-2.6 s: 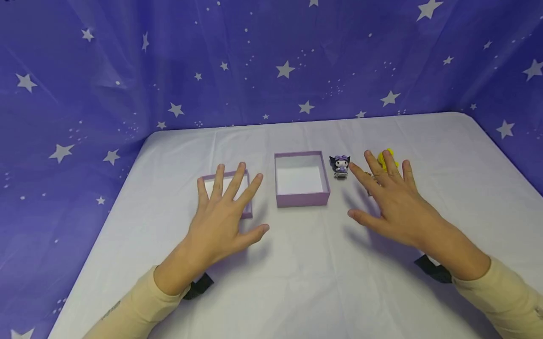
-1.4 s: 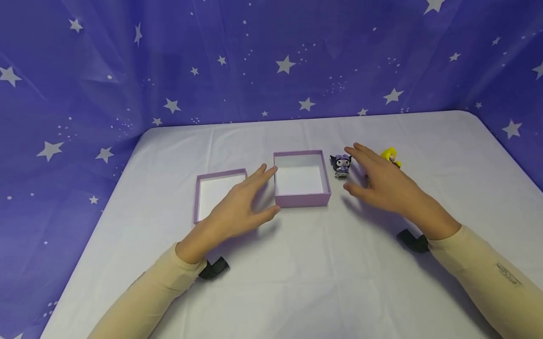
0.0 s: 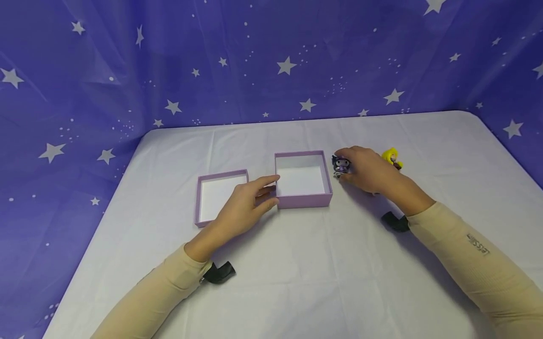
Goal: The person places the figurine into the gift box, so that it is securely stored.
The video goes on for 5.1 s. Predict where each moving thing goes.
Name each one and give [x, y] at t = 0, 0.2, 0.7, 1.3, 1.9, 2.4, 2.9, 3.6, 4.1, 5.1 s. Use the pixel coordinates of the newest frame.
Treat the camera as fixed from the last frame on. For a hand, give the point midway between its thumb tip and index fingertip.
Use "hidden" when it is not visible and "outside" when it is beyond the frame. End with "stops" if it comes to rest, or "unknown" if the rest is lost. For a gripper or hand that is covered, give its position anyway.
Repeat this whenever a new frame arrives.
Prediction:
black and purple Kuromi figurine: [341, 167] [341, 167] [341, 157] [320, 162] [301, 176] [292, 179] [287, 183] stops
right hand: [338, 166] [338, 166] [337, 157] [315, 162] [296, 176] [288, 183] [282, 187] [283, 186] [307, 170] [370, 183]

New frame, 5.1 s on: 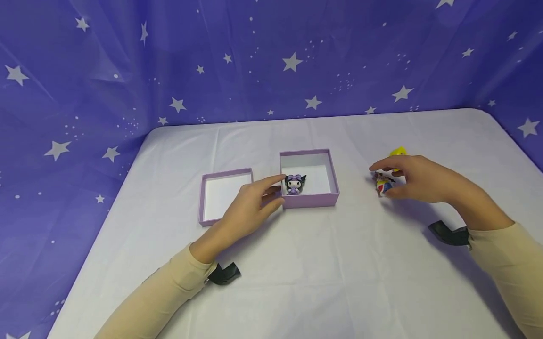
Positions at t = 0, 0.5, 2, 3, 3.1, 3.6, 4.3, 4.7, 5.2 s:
small multicolored figurine: [384, 184] [382, 185] [354, 173] [331, 167] [328, 168] [321, 167] [308, 175] stops
right hand: [377, 183] [382, 186] [351, 172] [328, 168] [325, 168] [317, 168] [305, 176] [308, 181] [307, 174]

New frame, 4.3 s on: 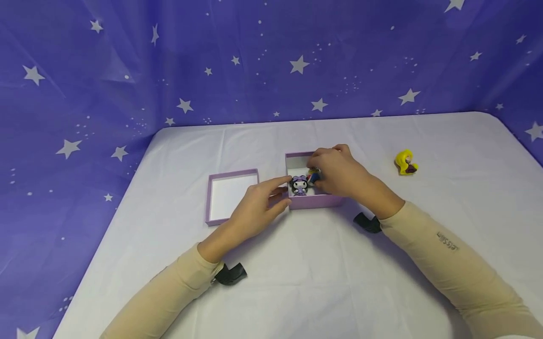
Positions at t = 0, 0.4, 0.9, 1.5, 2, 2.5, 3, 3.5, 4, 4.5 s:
yellow-haired princess figurine: [406, 163] [406, 163] [406, 163] [406, 163] [406, 163] [406, 163] [407, 162] [402, 163] [388, 168] [373, 168]
right hand: [311, 177] [314, 182] [314, 175] [349, 166] [382, 159] [406, 162] [406, 161] [399, 162] [386, 167] [370, 169]

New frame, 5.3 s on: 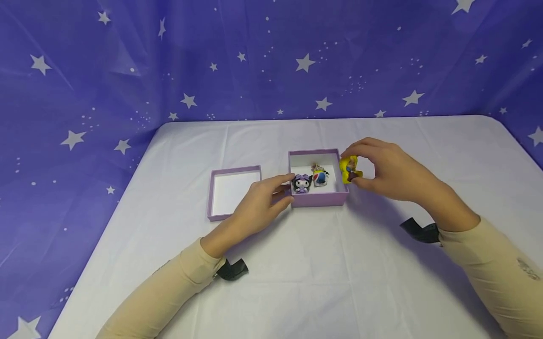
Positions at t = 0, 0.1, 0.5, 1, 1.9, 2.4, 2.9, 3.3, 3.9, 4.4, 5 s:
yellow-haired princess figurine: [350, 169] [347, 171] [335, 175] [331, 179] [336, 186] stops
purple gift box lid: [235, 193] [235, 193] [235, 193] [235, 193] [235, 193] [235, 193] [241, 193] [241, 189] [247, 159] [269, 138] [311, 151]
left hand: [293, 187] [293, 187] [293, 187] [293, 187] [294, 187] [259, 160] [227, 188] [225, 183] [218, 137] [242, 141] [286, 171]
right hand: [350, 169] [346, 170] [330, 175] [330, 182] [317, 183] [261, 188] [244, 195] [249, 186] [274, 151] [307, 135] [337, 159]

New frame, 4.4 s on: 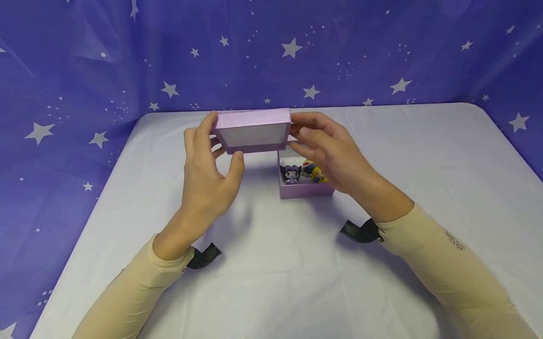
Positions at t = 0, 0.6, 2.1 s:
purple gift box lid: [252, 130] [298, 143] [308, 159]
left hand: [225, 133] [273, 163] [285, 181]
right hand: [294, 125] [325, 150] [336, 174]

